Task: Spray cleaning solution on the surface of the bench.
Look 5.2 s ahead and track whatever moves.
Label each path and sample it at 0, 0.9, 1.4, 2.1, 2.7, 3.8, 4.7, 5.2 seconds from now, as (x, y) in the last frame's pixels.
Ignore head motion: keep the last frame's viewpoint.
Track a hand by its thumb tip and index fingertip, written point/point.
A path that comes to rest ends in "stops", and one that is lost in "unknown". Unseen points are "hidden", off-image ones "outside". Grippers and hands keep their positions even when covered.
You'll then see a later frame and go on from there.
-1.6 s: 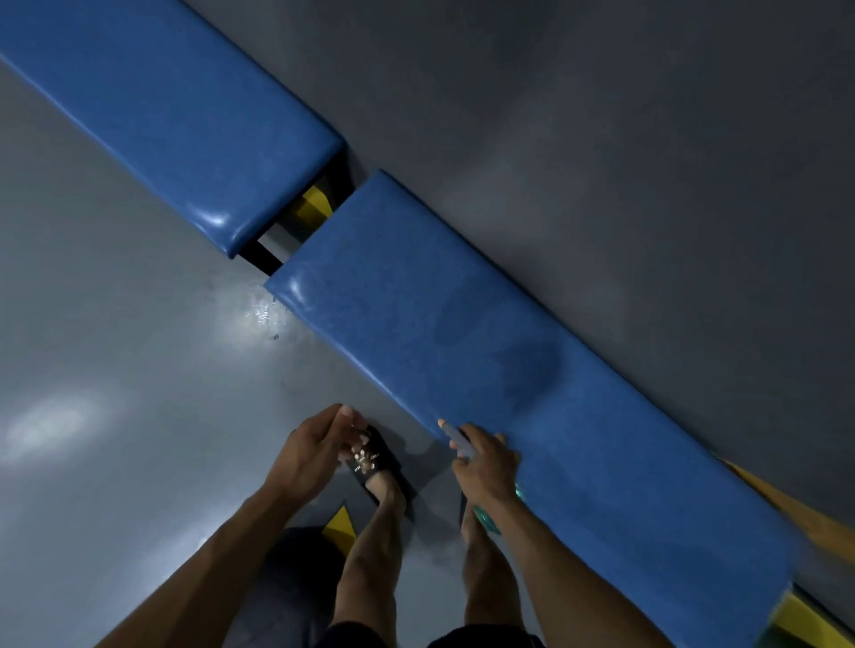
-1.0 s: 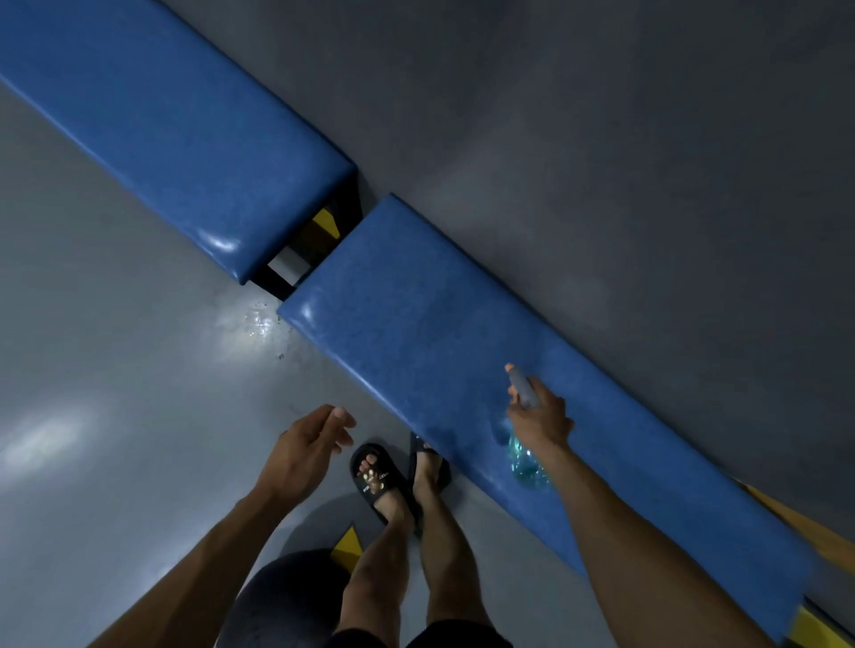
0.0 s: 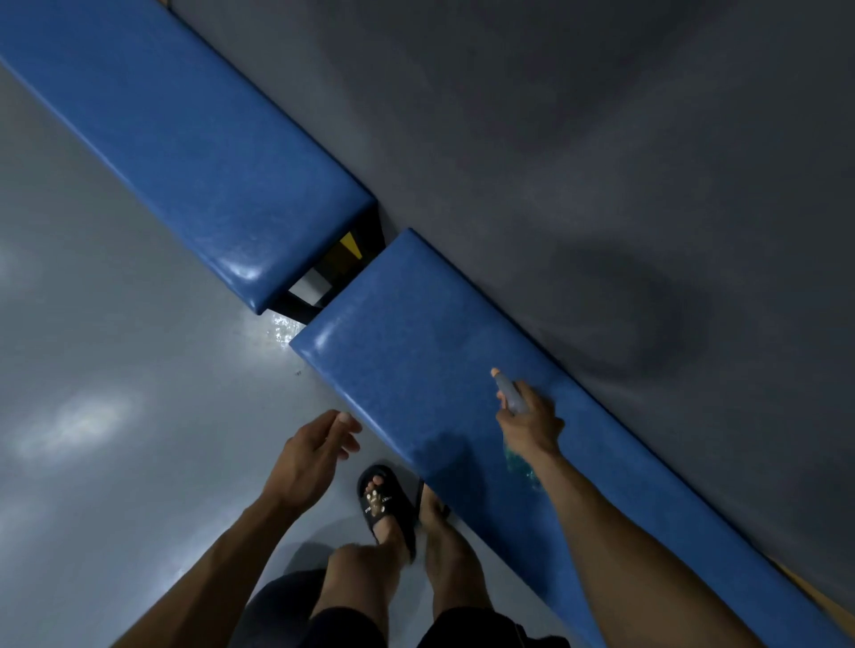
teal spray bottle with grey trigger head: (518, 433) (446, 394) (337, 449) (425, 359) (397, 348) (273, 344) (314, 266) (302, 226)
left hand: (341, 415)/(360, 432) (246, 380)/(265, 403) (189, 358)/(211, 382) (210, 325)/(234, 351) (221, 289)/(244, 318) (78, 235)/(97, 264) (105, 212)/(119, 238) (129, 197)/(145, 221)
right hand: (505, 414)/(500, 400) (444, 371)/(442, 348) (317, 434)/(320, 395) (423, 333)/(415, 313) (387, 333)/(384, 321) (257, 337)/(266, 314) (307, 236)/(330, 225) (297, 205)/(301, 194)

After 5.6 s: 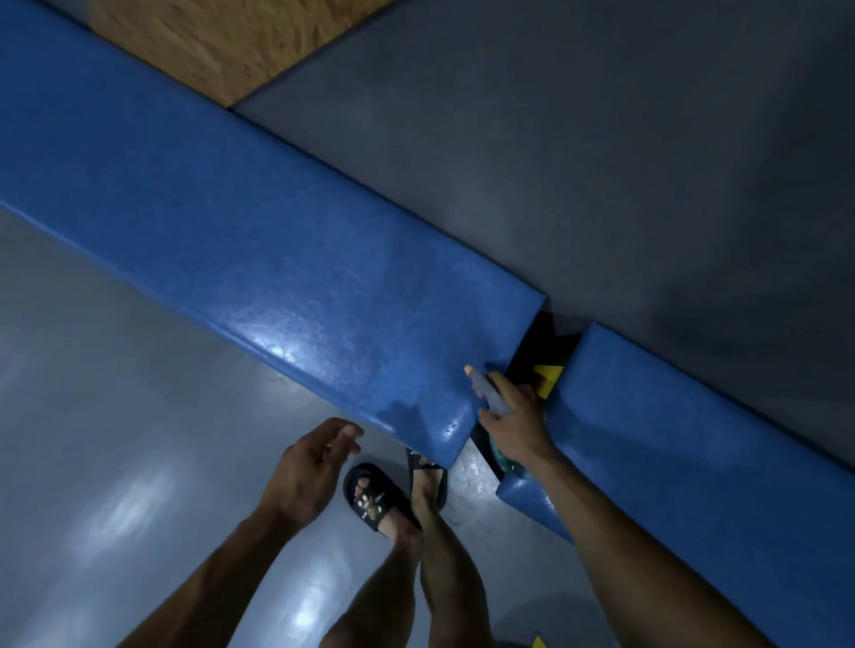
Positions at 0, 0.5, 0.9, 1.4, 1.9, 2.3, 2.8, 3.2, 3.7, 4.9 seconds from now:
teal spray bottle with grey trigger head: (501, 425) (466, 494) (459, 395) (400, 424) (411, 353) (358, 389) (363, 331) (337, 337) (317, 318) (281, 243)
left hand: (348, 426)/(362, 438) (317, 437)/(334, 452) (270, 433)/(289, 444) (209, 407)/(233, 419) (155, 390)/(176, 398) (149, 384)/(171, 393) (123, 365)/(143, 374) (124, 345)/(147, 356) (86, 291)/(125, 315) outside/(11, 266)
right hand: (484, 411)/(473, 379) (438, 497)/(426, 463) (445, 390)/(437, 358) (376, 428)/(363, 400) (393, 332)/(406, 296) (339, 383)/(338, 348) (342, 305)/(359, 268) (319, 328)/(313, 290) (297, 304)/(302, 276) (267, 217)/(270, 182)

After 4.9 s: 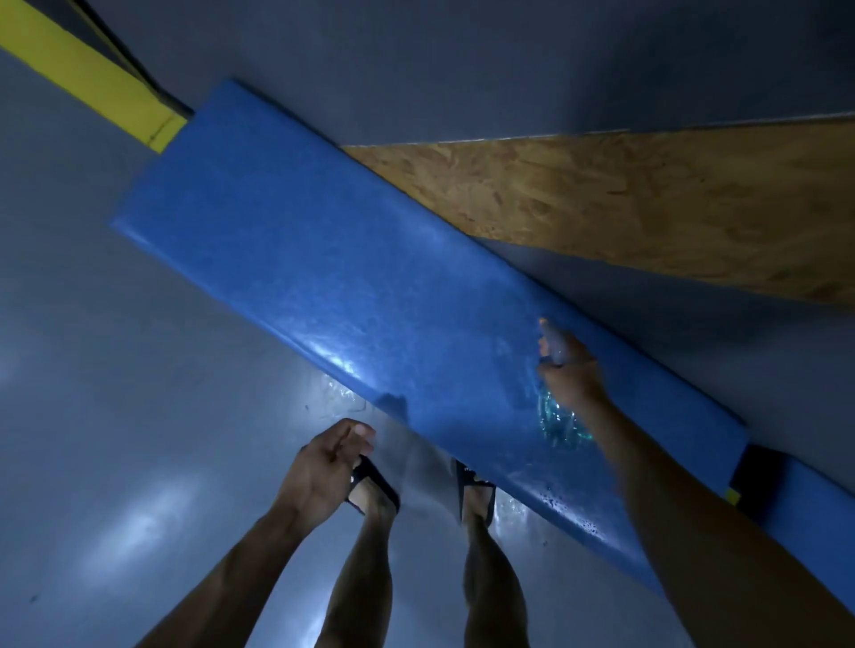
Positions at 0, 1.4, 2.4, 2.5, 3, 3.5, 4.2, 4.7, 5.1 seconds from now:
teal spray bottle with grey trigger head: (561, 394) (459, 382) (442, 317) (410, 344) (351, 335) (323, 322) (325, 267) (247, 316) (301, 224)
left hand: (357, 437)/(374, 438) (294, 371)/(311, 382) (269, 326)/(287, 332) (256, 329)/(275, 331) (181, 318)/(198, 315) (139, 288)/(155, 293) (130, 272)/(147, 275) (125, 218)/(146, 228) (109, 209)/(132, 216)
right hand: (545, 367)/(542, 329) (436, 369)/(435, 340) (419, 316)/(416, 293) (385, 346)/(374, 322) (341, 323)/(341, 290) (306, 304)/(322, 285) (318, 251)/(306, 225) (221, 302)/(234, 304) (298, 209)/(283, 183)

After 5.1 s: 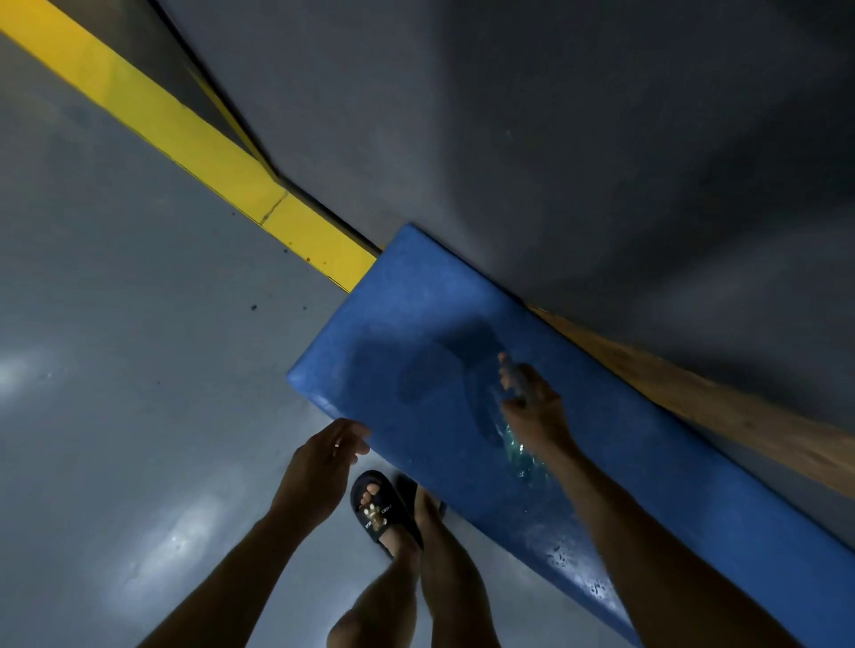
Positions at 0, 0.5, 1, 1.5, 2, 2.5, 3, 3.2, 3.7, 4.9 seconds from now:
teal spray bottle with grey trigger head: (522, 428) (489, 440) (421, 475) (468, 382) (384, 479) (437, 358) (408, 377) (406, 379) (362, 433) outside
left hand: (349, 430)/(371, 437) (338, 422)/(358, 429) (283, 416)/(304, 423) (267, 406)/(287, 412) (252, 405)/(271, 414) (242, 405)/(263, 415) (235, 405)/(256, 413) (230, 403)/(252, 412) (213, 415)/(234, 424) (349, 548)/(367, 579)
right hand: (513, 405)/(499, 377) (476, 422)/(463, 390) (404, 465)/(409, 436) (455, 350)/(455, 336) (357, 476)/(365, 449) (429, 327)/(424, 314) (398, 349)/(393, 333) (403, 352)/(400, 324) (350, 408)/(354, 388) outside/(557, 647)

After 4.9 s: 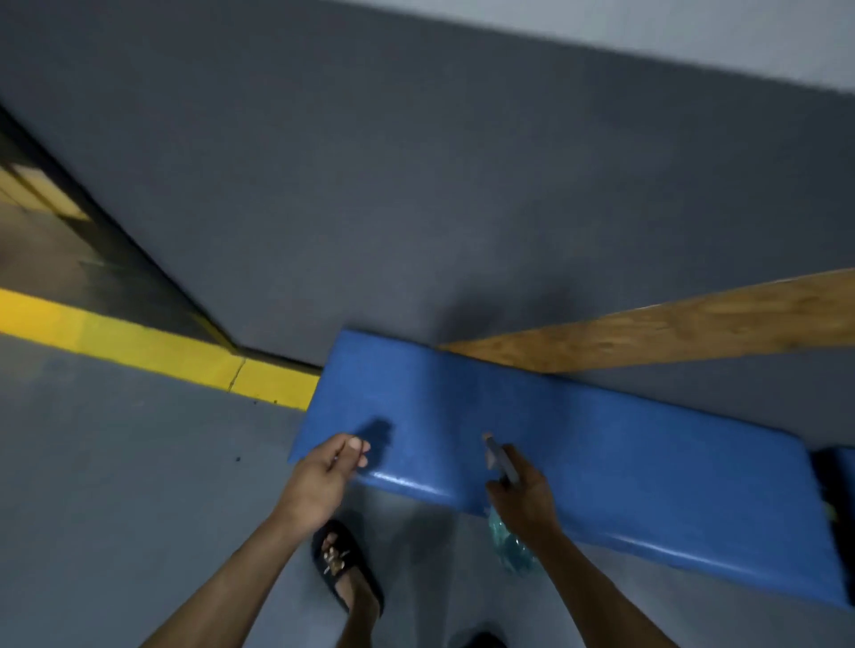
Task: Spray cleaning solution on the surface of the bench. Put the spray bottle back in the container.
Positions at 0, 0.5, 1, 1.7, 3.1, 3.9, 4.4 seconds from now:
teal spray bottle with grey trigger head: (509, 513) outside hidden hidden hidden outside outside
left hand: (354, 445)/(368, 456) outside unknown
right hand: (494, 488)/(487, 467) outside outside unknown

